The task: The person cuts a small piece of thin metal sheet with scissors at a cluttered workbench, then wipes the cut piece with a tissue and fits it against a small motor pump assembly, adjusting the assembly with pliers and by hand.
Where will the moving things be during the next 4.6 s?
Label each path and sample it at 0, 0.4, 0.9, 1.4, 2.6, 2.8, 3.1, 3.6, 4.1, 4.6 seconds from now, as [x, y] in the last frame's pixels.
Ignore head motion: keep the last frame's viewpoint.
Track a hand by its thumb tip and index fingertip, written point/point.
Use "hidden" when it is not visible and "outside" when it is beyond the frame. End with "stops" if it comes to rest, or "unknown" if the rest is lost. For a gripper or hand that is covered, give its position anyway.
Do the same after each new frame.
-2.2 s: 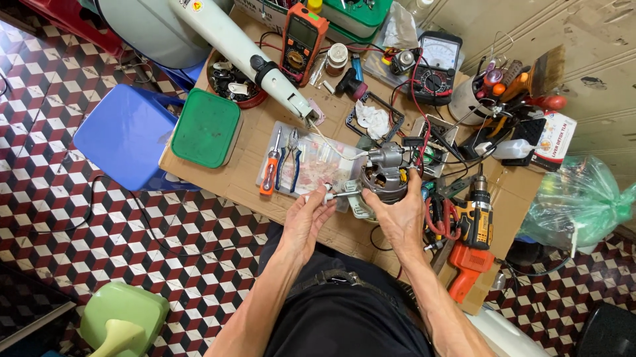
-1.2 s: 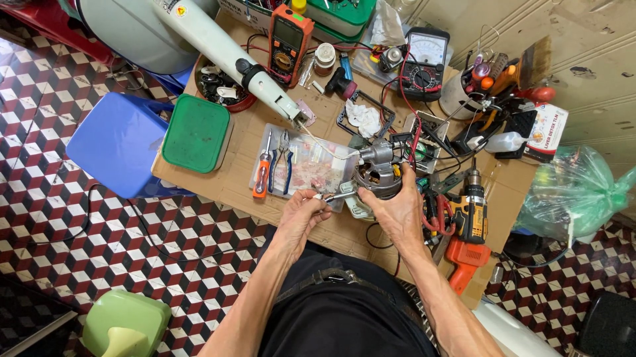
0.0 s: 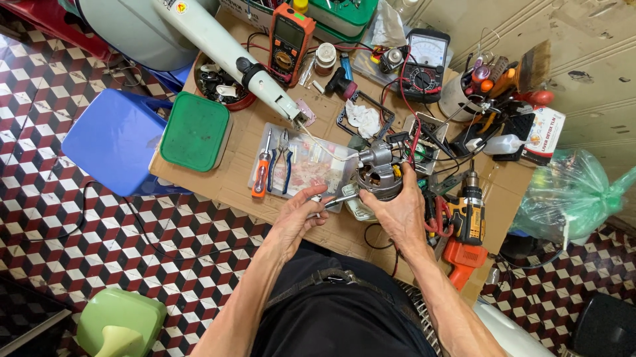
small metal motor assembly: [379, 171] [377, 171] [369, 174] [365, 178] [344, 169] [341, 169] [337, 167] stops
small white-handled socket wrench: [321, 205] [321, 206] [325, 203] [325, 205] [308, 189] [300, 187] [296, 180] [294, 182] [293, 180] [288, 181]
left hand: [322, 205]/[325, 188] [326, 204]/[327, 191] [332, 206]/[331, 190] [328, 209]/[324, 198] [313, 191]/[312, 182] [297, 182]/[302, 180] [288, 177]/[295, 181] [288, 180]/[295, 182] [286, 181]/[293, 180] [278, 181]/[286, 179]
right hand: [363, 194]/[404, 161] [362, 194]/[400, 162] [356, 198]/[396, 165] [351, 201]/[390, 165] [332, 184]/[356, 170] [328, 181]/[351, 176] [323, 175]/[352, 171] [303, 192]/[307, 183] stops

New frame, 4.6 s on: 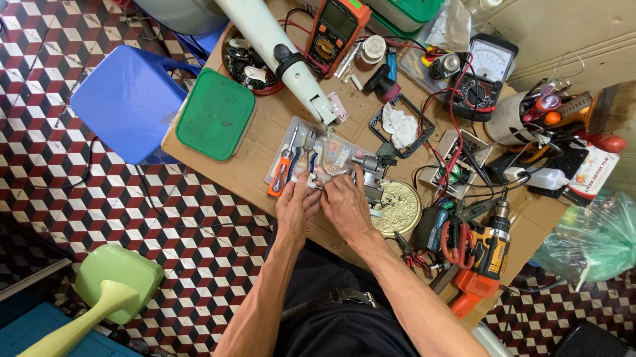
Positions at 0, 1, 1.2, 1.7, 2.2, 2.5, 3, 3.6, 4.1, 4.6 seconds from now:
left hand: [302, 179]/[309, 175] [300, 177]/[308, 180] [301, 177]/[308, 180] [301, 178]/[309, 183] [301, 178]/[310, 180] [304, 181]/[311, 179] [307, 181]/[313, 177] [311, 182]/[316, 177] [312, 182]/[317, 179] [316, 182]/[318, 180]
right hand: [325, 194]/[327, 190] [327, 196]/[330, 188] [327, 196]/[330, 189] [327, 195]/[326, 183] [328, 196]/[323, 173] [328, 196]/[326, 183] [327, 195]/[326, 183] [328, 193]/[328, 184] [330, 196]/[330, 189] [329, 197]/[331, 190]

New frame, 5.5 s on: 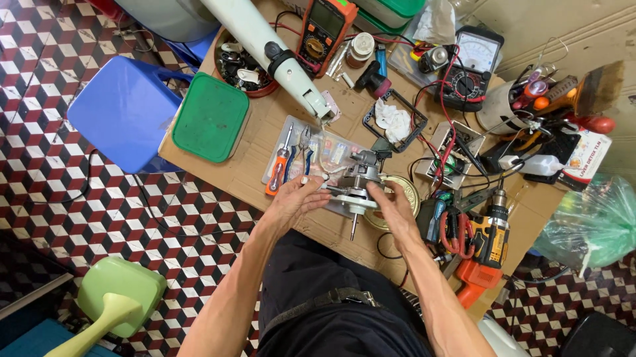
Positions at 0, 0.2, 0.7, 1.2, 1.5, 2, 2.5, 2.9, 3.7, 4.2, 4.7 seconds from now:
small metal motor assembly: [359, 181] [360, 182] [360, 173] [362, 176] [365, 178] [373, 179] [375, 179] [378, 179] [377, 183] [373, 184] [371, 189]
small white-handled socket wrench: [316, 183] [316, 183] [343, 216] [350, 222] [353, 226] [358, 223] [370, 224] [371, 222] [365, 224] [378, 230] [383, 238]
left hand: [317, 179]/[323, 182] [318, 183]/[324, 184] [341, 218]/[343, 215] [346, 202]/[350, 205] [356, 207]/[360, 214] [369, 212]/[369, 214] [368, 202]/[367, 211] [371, 206]/[372, 212] [370, 214]/[372, 218] [373, 214]/[376, 217] [379, 217]/[378, 222]
right hand: [376, 184]/[389, 181] [364, 186]/[370, 186] [367, 169]/[373, 158] [381, 164]/[381, 161] [391, 162]/[389, 163] [369, 231]/[379, 232] [363, 229]/[376, 227] [365, 223]/[376, 222] [363, 230]/[366, 224] [368, 227]/[383, 222] [377, 240]/[393, 240]

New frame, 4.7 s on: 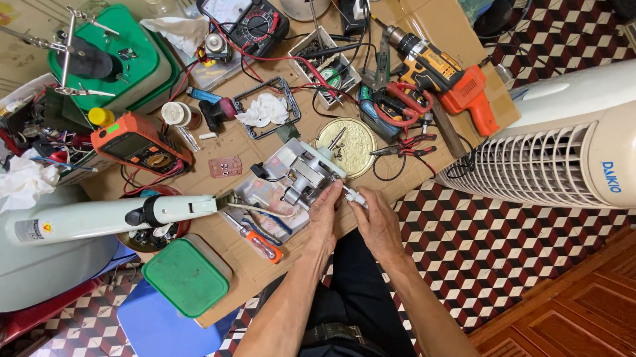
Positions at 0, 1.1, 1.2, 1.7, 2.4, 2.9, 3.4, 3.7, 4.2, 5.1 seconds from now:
small white-handled socket wrench: [354, 196] [353, 195] [353, 195] [354, 197] [356, 192] [352, 187] [350, 189] [349, 183] stops
left hand: [337, 184]/[345, 182] [332, 189]/[346, 172] [334, 185]/[350, 171] [327, 186]/[333, 181] [332, 185]/[333, 184] [332, 185]/[338, 182] [329, 185]/[332, 182] [330, 183]/[332, 182] [329, 185]/[328, 183] [331, 181]/[332, 180]
right hand: [353, 204]/[361, 188] [353, 202]/[356, 188] [353, 203]/[356, 189] [355, 204]/[358, 190] [354, 198]/[357, 187] [351, 193]/[348, 192] [354, 185]/[347, 194] [347, 191]/[345, 187] [348, 190]/[349, 178] [347, 188]/[347, 196]

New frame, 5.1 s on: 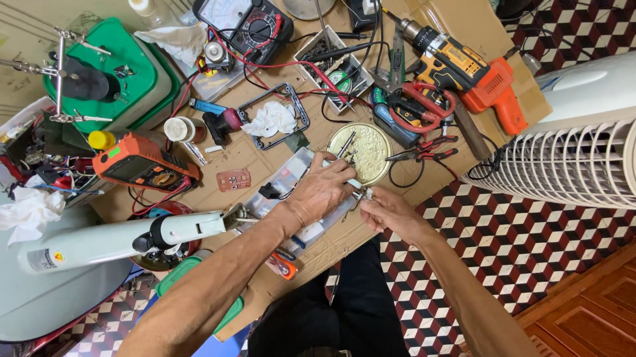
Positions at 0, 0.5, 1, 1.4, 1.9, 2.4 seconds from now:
small white-handled socket wrench: [366, 195] [366, 198] [369, 193] [362, 196] [366, 196] [398, 224]
right hand: [363, 202]/[362, 209] [362, 203]/[365, 195] [363, 198]/[364, 209] [360, 204]/[361, 196] [361, 205]/[368, 213] [391, 222]/[394, 212]

